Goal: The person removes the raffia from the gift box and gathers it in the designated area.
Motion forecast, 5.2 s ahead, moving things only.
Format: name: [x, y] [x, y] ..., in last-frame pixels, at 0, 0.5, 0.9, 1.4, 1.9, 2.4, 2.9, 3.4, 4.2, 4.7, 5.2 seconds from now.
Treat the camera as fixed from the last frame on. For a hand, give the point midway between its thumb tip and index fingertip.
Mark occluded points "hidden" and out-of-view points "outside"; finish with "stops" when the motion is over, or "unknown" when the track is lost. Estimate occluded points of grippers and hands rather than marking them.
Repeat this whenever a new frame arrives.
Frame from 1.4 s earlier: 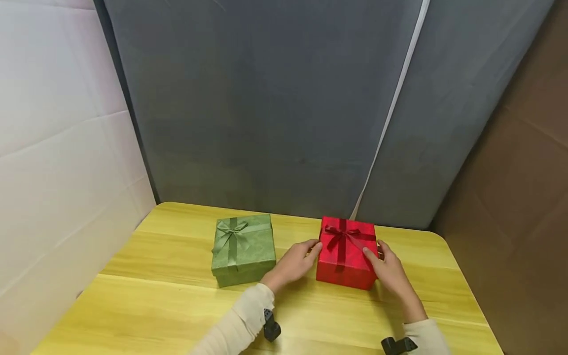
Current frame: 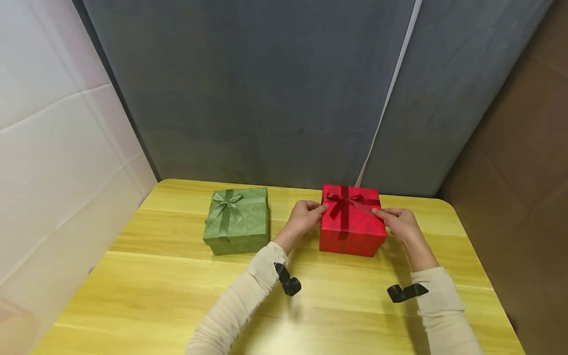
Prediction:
red gift box lid with bow: [352, 211] [353, 254] [349, 301] [349, 301] [349, 301] [349, 301] [349, 301] [349, 301] [352, 304] [356, 309] [367, 239]
bunch of red raffia: hidden [348, 219] [348, 219] [348, 219] [341, 212] [332, 219] [404, 202] [410, 242] [421, 239] stops
right hand: [363, 209] [371, 255] [357, 303] [348, 236] [320, 219] [317, 223] [379, 196] [391, 226] [358, 281] [372, 306] [381, 233]

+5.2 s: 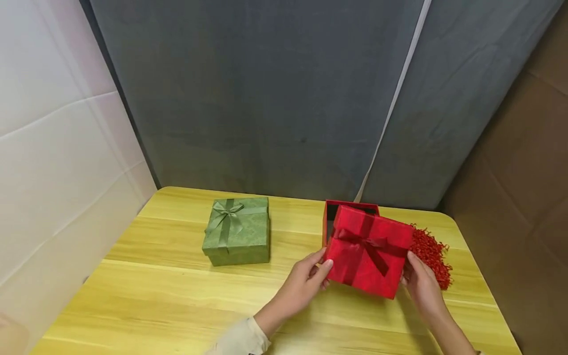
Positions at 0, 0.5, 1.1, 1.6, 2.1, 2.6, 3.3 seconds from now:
red gift box lid with bow: [368, 251] [358, 210] [354, 222] [353, 222] [353, 223] [352, 226] [350, 227]
left hand: [319, 252] [320, 218] [316, 216] [317, 215] [316, 215] [315, 222] [311, 223]
right hand: [383, 246] [376, 198] [367, 211] [367, 212] [368, 215] [365, 218] [366, 220]

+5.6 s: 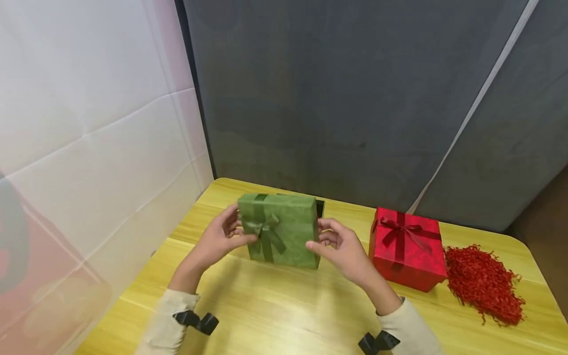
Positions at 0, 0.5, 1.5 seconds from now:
green gift box lid with bow: [280, 230] [271, 297] [276, 301]
left hand: [244, 223] [228, 292] [285, 222]
right hand: [296, 235] [291, 312] [305, 222]

